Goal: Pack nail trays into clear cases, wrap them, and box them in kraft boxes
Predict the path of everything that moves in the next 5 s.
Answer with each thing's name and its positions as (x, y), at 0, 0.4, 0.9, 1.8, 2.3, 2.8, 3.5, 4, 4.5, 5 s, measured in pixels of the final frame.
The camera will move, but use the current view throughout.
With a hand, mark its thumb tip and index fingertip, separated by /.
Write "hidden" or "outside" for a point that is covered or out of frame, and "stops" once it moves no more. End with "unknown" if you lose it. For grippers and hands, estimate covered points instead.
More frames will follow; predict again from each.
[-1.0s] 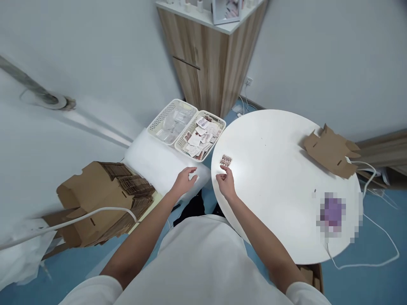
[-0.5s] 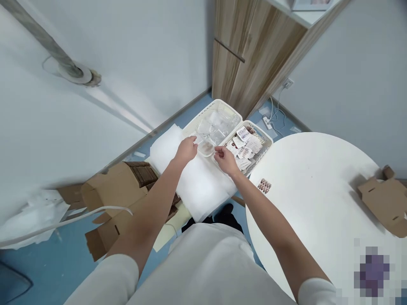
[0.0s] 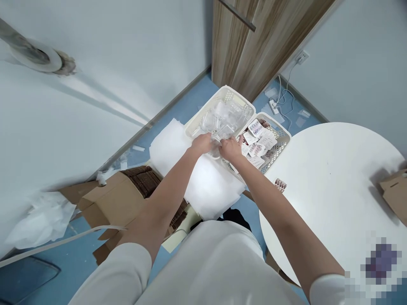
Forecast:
clear plastic case: (216, 141) (214, 140) (261, 182) (336, 285) (337, 285) (349, 291) (357, 294) (358, 301) (354, 295) (351, 290)
left hand: (214, 143)/(212, 139) (206, 139)/(210, 129) (257, 183)/(251, 168) outside/(324, 269) (331, 298)/(350, 279) outside/(360, 280) outside/(357, 275) outside/(356, 280) (349, 299)/(339, 271) (345, 301)/(336, 284)
right hand: (222, 146)/(221, 146) (221, 141)/(219, 137) (280, 180)/(275, 175) outside/(345, 291) outside/(345, 288) outside/(360, 296) outside/(369, 302) outside outside outside/(361, 289)

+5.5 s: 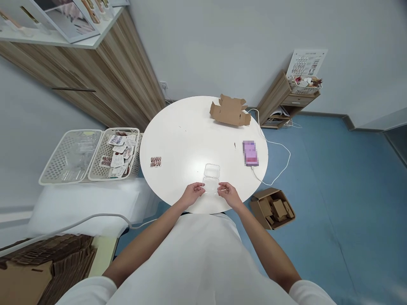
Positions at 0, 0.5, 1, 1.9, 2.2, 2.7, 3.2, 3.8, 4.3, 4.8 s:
press-on nail tray: (156, 162) (156, 162) (156, 162) (156, 162) (156, 162) (156, 162) (157, 162) (180, 173) (209, 183) (210, 183)
left hand: (206, 190)/(206, 186) (204, 188)/(202, 184) (203, 189)/(203, 184) (192, 191)/(190, 183) (161, 180)/(157, 174) (154, 169)/(150, 157) (154, 169)/(153, 158) (176, 181)/(176, 165) (205, 190)/(207, 176) (204, 190)/(206, 176)
right hand: (219, 191)/(219, 185) (216, 190)/(217, 184) (215, 190)/(215, 185) (213, 191)/(217, 180) (190, 180)/(190, 168) (162, 169)/(164, 158) (164, 168)/(163, 159) (185, 180)/(186, 165) (213, 191)/(215, 178) (213, 191)/(216, 176)

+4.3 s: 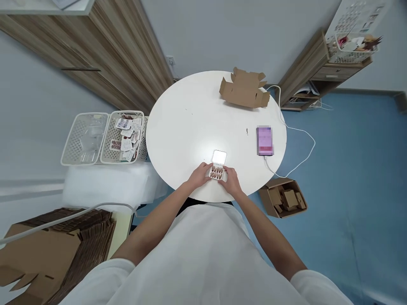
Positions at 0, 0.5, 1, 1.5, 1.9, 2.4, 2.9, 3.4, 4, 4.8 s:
press-on nail tray: (216, 173) (217, 173) (211, 177) (206, 178) (208, 181) (214, 182) (215, 180) (213, 177) (215, 176) (178, 164)
clear plastic case: (218, 166) (218, 167) (213, 170) (207, 173) (209, 176) (215, 176) (215, 179) (213, 176) (215, 176) (178, 164)
left hand: (211, 179)/(214, 165) (210, 179)/(213, 164) (205, 177)/(207, 170) (200, 177)/(202, 171) (203, 179)/(204, 173) (208, 179)/(208, 174) (209, 178)/(209, 175) (206, 175)/(206, 173) (210, 182)/(209, 181) (174, 171)/(173, 164)
right hand: (220, 181)/(223, 167) (220, 180)/(223, 165) (217, 182)/(220, 172) (212, 184)/(216, 174) (219, 172)/(218, 170) (223, 174)/(223, 169) (223, 177)/(222, 171) (221, 179)/(222, 172) (221, 178)/(222, 170) (183, 171)/(187, 157)

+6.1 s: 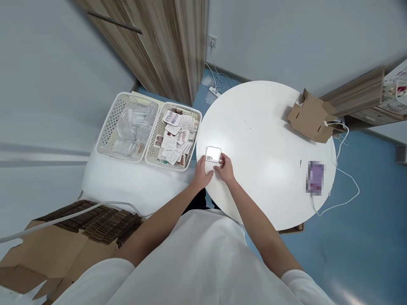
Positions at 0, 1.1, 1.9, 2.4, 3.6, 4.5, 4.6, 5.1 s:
white foam wrap sheet: hidden (141, 176) (141, 176) (136, 182) (134, 190) (226, 240) (236, 235) (264, 197)
left hand: (212, 170)/(205, 155) (184, 221)/(183, 214) (156, 218)/(154, 209) (158, 191)/(156, 183) (152, 233)/(143, 226) (209, 238)/(207, 213) (225, 236)/(222, 208) (264, 208)/(256, 192)
right hand: (215, 167)/(221, 154) (202, 214)/(196, 207) (152, 211)/(151, 202) (146, 185)/(145, 176) (155, 200)/(159, 187) (249, 250)/(240, 217) (264, 238)/(260, 210) (300, 199)/(301, 183)

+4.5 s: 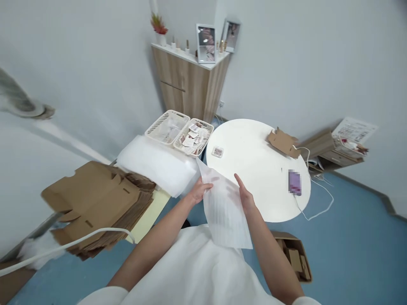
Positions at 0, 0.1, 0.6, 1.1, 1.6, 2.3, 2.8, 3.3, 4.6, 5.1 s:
press-on nail tray: (218, 152) (218, 152) (218, 152) (218, 152) (218, 152) (218, 152) (219, 153) (241, 166) (256, 189) (256, 189)
clear plastic case: (218, 152) (218, 152) (218, 152) (218, 152) (218, 152) (218, 152) (219, 152) (241, 166) (257, 188) (257, 188)
white foam wrap sheet: (225, 208) (232, 205) (254, 186) (249, 183) (243, 184) (243, 184) (243, 184) (243, 184) (243, 184) (248, 181)
left hand: (214, 186)/(213, 176) (225, 186)/(223, 174) (253, 179)/(248, 174) (245, 180)/(239, 174) (247, 191)/(248, 182) (233, 171)/(229, 161) (214, 160)/(213, 152) (232, 171)/(235, 165) (245, 198)/(246, 191) (244, 197)/(244, 199)
right hand: (242, 184)/(236, 176) (252, 182)/(249, 173) (279, 179)/(279, 170) (262, 193)/(265, 182) (260, 193)/(261, 183) (248, 180)/(250, 173) (224, 163)/(225, 155) (246, 176)/(247, 169) (257, 203)/(254, 200) (260, 203)/(257, 204)

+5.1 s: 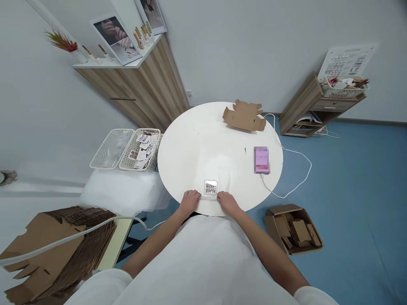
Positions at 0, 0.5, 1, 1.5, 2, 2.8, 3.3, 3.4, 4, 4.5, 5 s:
clear plastic case: (211, 187) (211, 187) (211, 187) (211, 187) (210, 187) (209, 186) (205, 197) (205, 200) hidden hidden hidden
left hand: (200, 199)/(201, 199) (198, 188)/(198, 189) (199, 187)/(198, 185) (197, 190)/(202, 194) (204, 195)/(205, 189) (206, 194)/(207, 189) (202, 203)/(202, 197) (201, 204)/(203, 198) (204, 193)/(203, 192) (206, 188)/(207, 184) (206, 184)/(205, 182)
right hand: (219, 200)/(218, 200) (225, 194)/(223, 197) (226, 194)/(225, 194) (225, 196)/(220, 195) (215, 199)/(218, 191) (216, 196)/(216, 183) (211, 205)/(213, 195) (211, 206)/(213, 197) (211, 195)/(212, 191) (215, 186)/(214, 184) (215, 184)/(217, 180)

